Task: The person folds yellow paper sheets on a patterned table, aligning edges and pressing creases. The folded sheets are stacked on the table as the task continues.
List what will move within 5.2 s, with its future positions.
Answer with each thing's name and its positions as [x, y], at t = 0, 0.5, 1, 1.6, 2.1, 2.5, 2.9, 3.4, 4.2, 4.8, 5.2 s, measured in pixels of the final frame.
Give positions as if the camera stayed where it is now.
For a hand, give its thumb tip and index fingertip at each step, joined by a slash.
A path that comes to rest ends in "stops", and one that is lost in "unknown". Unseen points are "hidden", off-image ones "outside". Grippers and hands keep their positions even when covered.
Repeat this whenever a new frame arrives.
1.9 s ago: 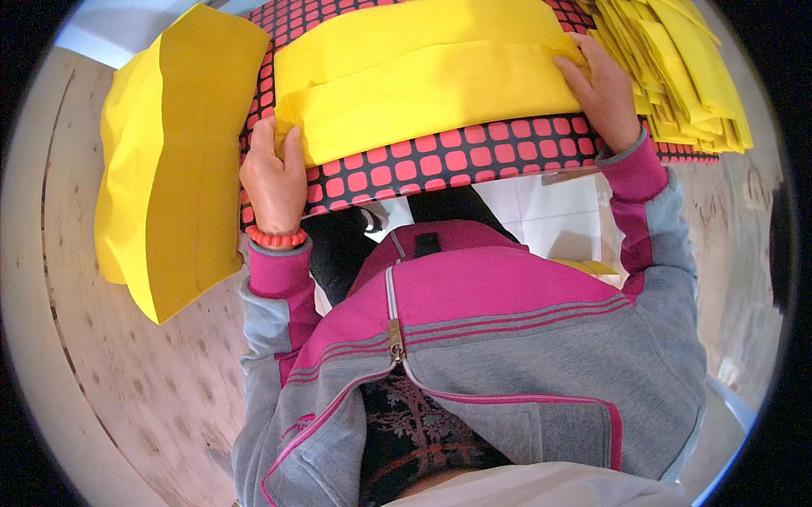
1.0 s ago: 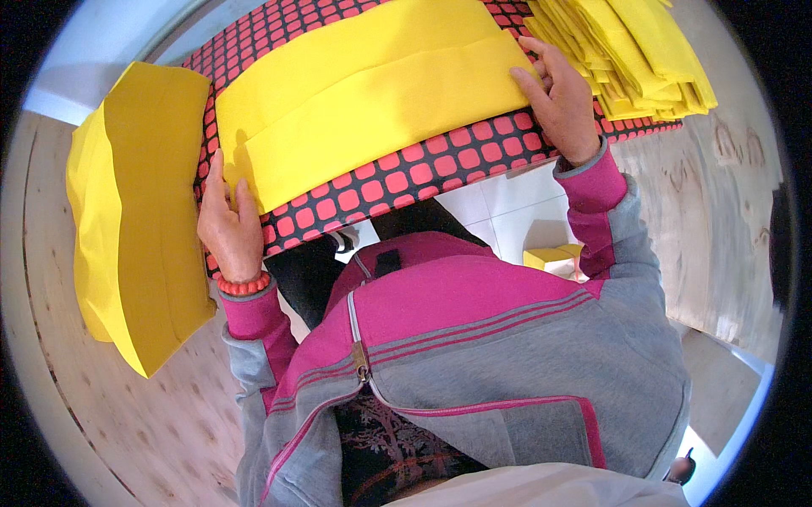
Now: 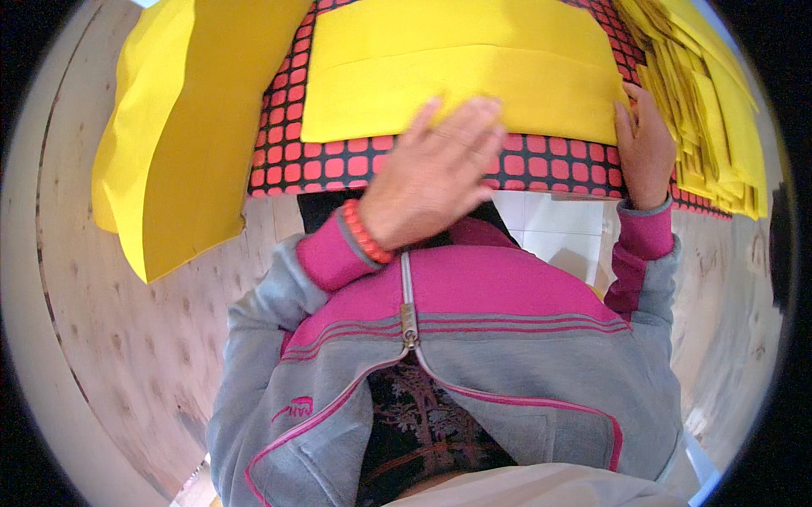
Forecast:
yellow paper sheet: [467, 66] [466, 68] [489, 65] [477, 68] [473, 66] [482, 70] [488, 68] [487, 57] [487, 121] [463, 160] [453, 129]
left hand: [481, 194]/[498, 131] [480, 196]/[490, 118] [450, 178]/[469, 117] [375, 180]/[333, 98] [479, 187]/[469, 104] [402, 167]/[380, 91] [433, 182]/[438, 109] [377, 119]/[394, 89] [452, 166]/[495, 171] [379, 209]/[407, 177] [360, 98]/[373, 75]
right hand: [618, 105]/[625, 87] [627, 112]/[634, 94] [438, 165]/[455, 105] [574, 170]/[614, 127] [489, 160]/[500, 105] [576, 157]/[609, 123] [527, 165]/[550, 119] [561, 151]/[581, 104] [504, 245]/[512, 241] [557, 166]/[560, 117] [483, 194]/[479, 176]

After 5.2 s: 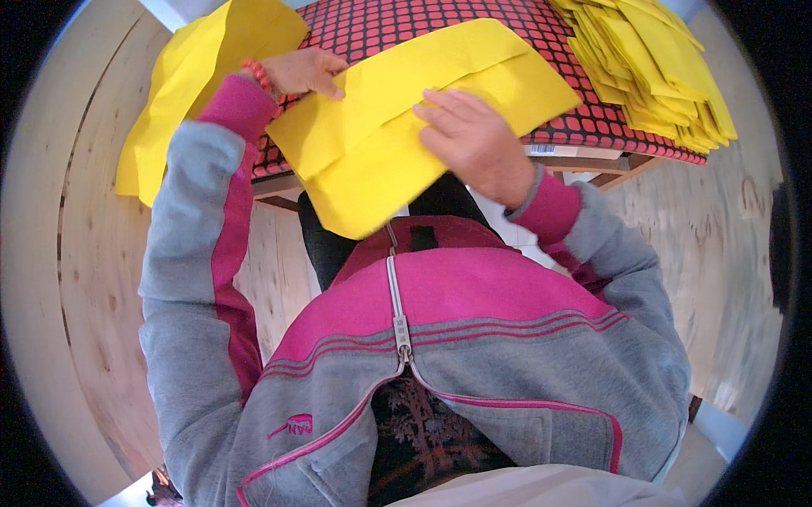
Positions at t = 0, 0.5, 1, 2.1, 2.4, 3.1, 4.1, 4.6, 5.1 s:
yellow paper sheet: [412, 112] [429, 89] [420, 86] [416, 72] [414, 75] [411, 80] [422, 80] [429, 74] [431, 75]
left hand: [341, 98]/[354, 85] [378, 147]/[380, 105] [318, 152]/[335, 124] [302, 113]/[298, 109] [302, 115]/[299, 113] [300, 113]/[286, 92] [452, 110]/[429, 61] [433, 96]/[429, 59] [439, 102]/[432, 64]
right hand: [437, 149]/[431, 135] [409, 133]/[409, 125] [482, 113]/[482, 108] [536, 59]/[540, 58] [533, 55]/[537, 54] [532, 58]/[535, 37] [534, 57]/[538, 34] [446, 122]/[449, 93] [511, 100]/[529, 87]

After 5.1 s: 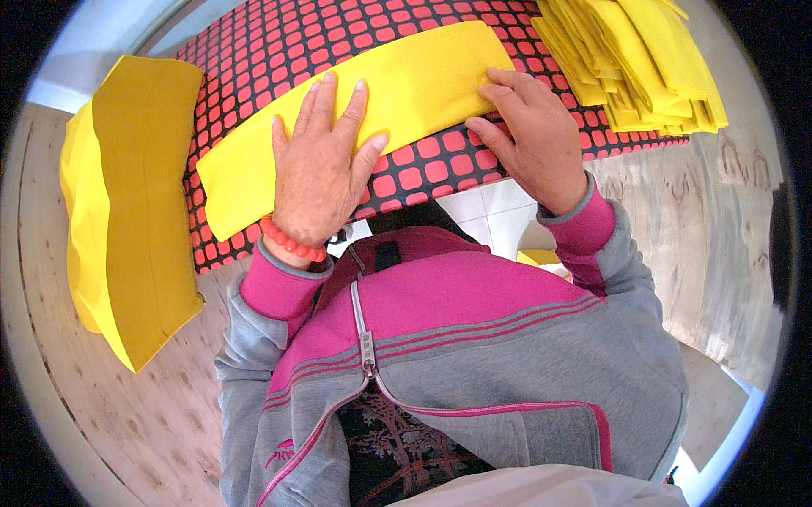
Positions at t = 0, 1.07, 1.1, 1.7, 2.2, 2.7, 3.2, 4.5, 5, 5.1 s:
yellow paper sheet: [362, 108] [328, 127] [328, 128] [350, 117] [357, 113] [354, 108] [352, 113] [349, 112] [361, 138] [354, 172]
left hand: [379, 139]/[360, 88] [308, 214]/[286, 194] [305, 217]/[284, 198] [366, 121]/[355, 75] [362, 123]/[349, 79] [366, 129]/[347, 81] [254, 173]/[223, 141] [267, 169]/[236, 132] [348, 230]/[387, 218] [349, 216]/[387, 202]
right hand: [471, 124]/[492, 102] [418, 112]/[410, 48] [418, 112]/[410, 48] [420, 120]/[416, 54] [486, 135]/[506, 99] [322, 109]/[317, 76] [471, 49]/[468, 20] [452, 52]/[444, 23] [480, 102]/[505, 84] [488, 157]/[514, 144]

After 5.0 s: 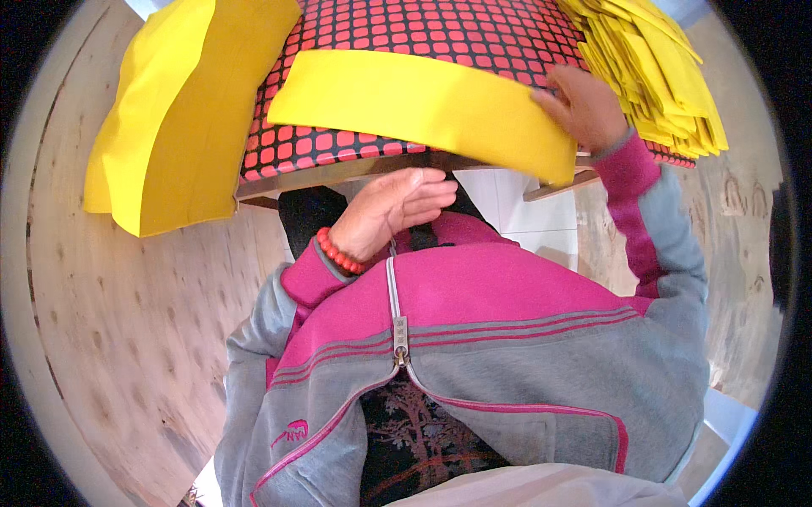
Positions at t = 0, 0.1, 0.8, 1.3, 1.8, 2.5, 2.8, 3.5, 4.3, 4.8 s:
yellow paper sheet: [429, 104] [424, 123] [449, 118] [468, 168] outside outside [412, 25] [412, 47] stops
left hand: [412, 165]/[441, 172] [413, 156]/[443, 159] [405, 122]/[426, 103] [437, 166]/[461, 145] outside [406, 36]/[408, 20] [395, 56]/[400, 49] [356, 58]/[347, 50] [448, 99]/[413, 51] [482, 152]/[456, 83]
right hand: [532, 93]/[552, 87] [536, 134]/[555, 132] [472, 62]/[439, 83] [422, 49]/[395, 83] unknown

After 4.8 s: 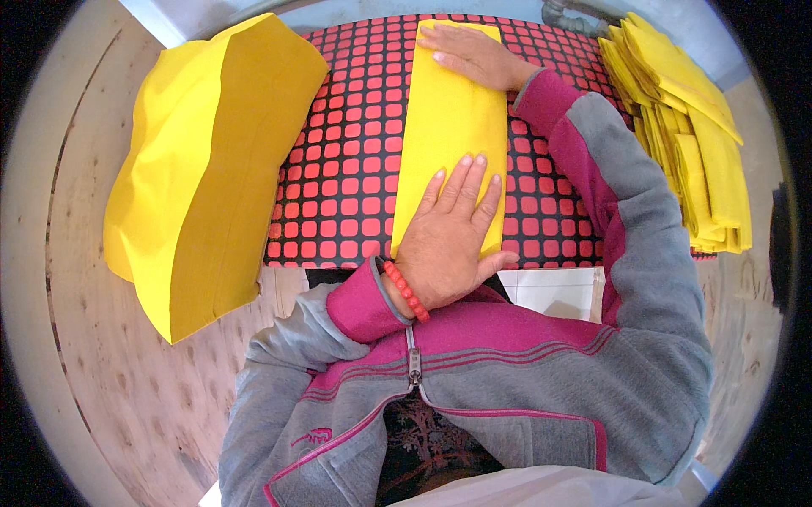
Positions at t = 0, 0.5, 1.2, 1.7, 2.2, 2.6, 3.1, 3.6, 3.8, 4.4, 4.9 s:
yellow paper sheet: [454, 127] [454, 115] [452, 152] [450, 177] [461, 163] [455, 150] [458, 129] [458, 130] [457, 130] [458, 125] [462, 146]
left hand: [510, 257]/[496, 180] [514, 255]/[499, 181] [374, 113]/[398, 102] [376, 130]/[380, 101] [436, 209]/[443, 161] [431, 213]/[450, 173] [475, 230]/[476, 175] [480, 244]/[485, 173] [484, 266]/[493, 193] [465, 258]/[487, 193] [430, 309]/[437, 273]
right hand: [438, 61]/[421, 40] [448, 24]/[443, 15] [433, 185]/[406, 144] [495, 180]/[458, 145] [493, 121]/[466, 99] [529, 51]/[488, 56] [435, 167]/[410, 136] [440, 75]/[422, 52] [439, 52]/[426, 31] [468, 16]/[467, 11] [531, 252]/[526, 242]

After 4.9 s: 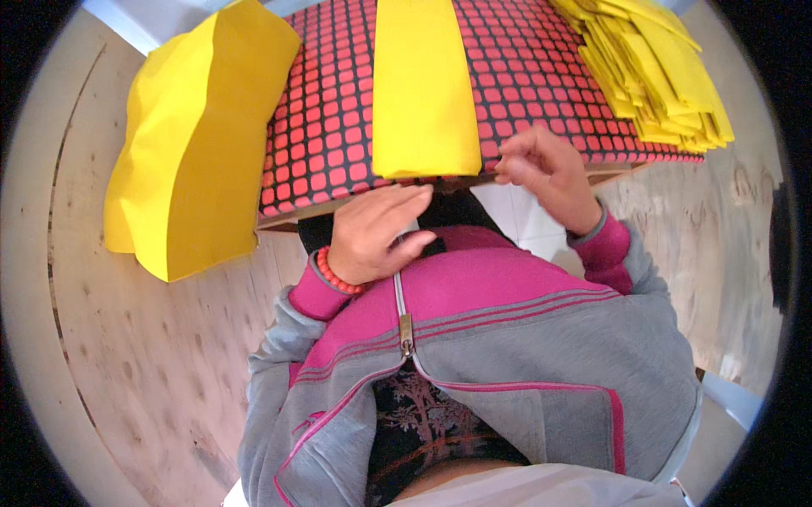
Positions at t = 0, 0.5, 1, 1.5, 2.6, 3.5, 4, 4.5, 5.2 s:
yellow paper sheet: [422, 70] [419, 78] [422, 115] [383, 151] [657, 55] [657, 53] [655, 54] hidden hidden
left hand: [426, 230]/[425, 188] [398, 209]/[421, 213] [378, 188]/[411, 181] [319, 251]/[332, 226] [608, 31]/[598, 21] [622, 19]/[610, 13] [615, 23]/[603, 22] outside [296, 287]/[295, 278]
right hand: [510, 152]/[503, 144] [477, 164]/[469, 150] [466, 229]/[459, 221] [483, 157]/[441, 181] [738, 103]/[727, 89] [713, 91]/[711, 95] [708, 85]/[707, 88] [733, 170]/[719, 158] [401, 195]/[399, 179]

